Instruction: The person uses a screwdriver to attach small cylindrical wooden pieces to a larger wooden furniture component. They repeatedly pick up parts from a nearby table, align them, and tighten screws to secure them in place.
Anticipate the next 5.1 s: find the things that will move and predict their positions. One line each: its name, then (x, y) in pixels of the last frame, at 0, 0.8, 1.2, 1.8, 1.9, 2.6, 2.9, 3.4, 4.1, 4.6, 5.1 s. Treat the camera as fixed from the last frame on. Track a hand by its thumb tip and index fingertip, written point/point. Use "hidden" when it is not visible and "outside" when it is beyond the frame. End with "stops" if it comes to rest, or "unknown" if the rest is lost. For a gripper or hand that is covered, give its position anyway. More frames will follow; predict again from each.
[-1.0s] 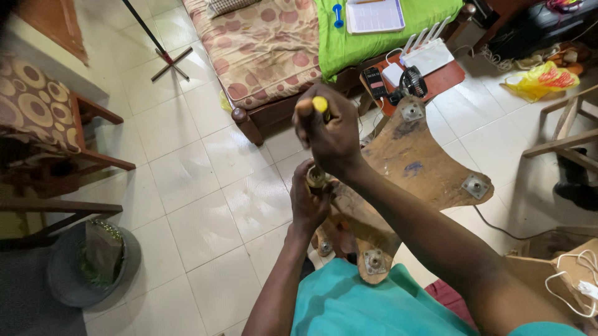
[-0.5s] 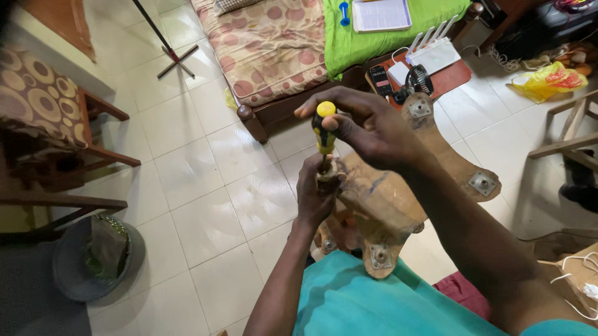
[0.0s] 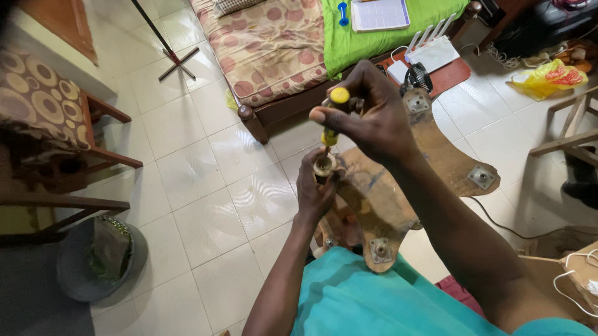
yellow and black screwdriver: (331, 129) (331, 137) (340, 125) (395, 101) (412, 95) (383, 146) (398, 151) (396, 152) stops
left hand: (337, 172)/(321, 150) (329, 159)/(332, 151) (331, 157)/(333, 149) (331, 177)/(321, 148) (330, 175)/(319, 148) (384, 161)/(378, 133) (395, 139)/(377, 114) (400, 140)/(387, 115) (364, 196)/(351, 174) (274, 232)/(270, 222) (230, 240)/(233, 233)
right hand: (317, 117)/(343, 99) (324, 142)/(313, 115) (316, 143)/(342, 113) (380, 108)/(377, 103) (392, 102)/(385, 104) (381, 155)/(389, 140) (400, 162)/(407, 141) (418, 177)/(422, 165) (382, 201)/(380, 191) (296, 271)/(291, 254) (248, 241)/(251, 232)

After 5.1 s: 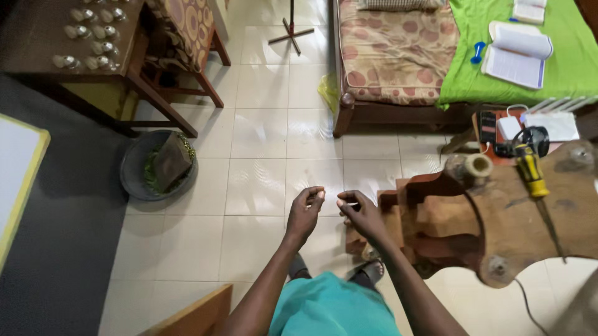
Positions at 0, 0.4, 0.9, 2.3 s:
left hand: (323, 194)/(323, 191) (284, 181)/(286, 179) (235, 125)/(239, 129) (162, 24)/(166, 29)
right hand: (339, 203)/(339, 198) (300, 176)/(303, 177) (249, 123)/(253, 128) (170, 26)/(168, 29)

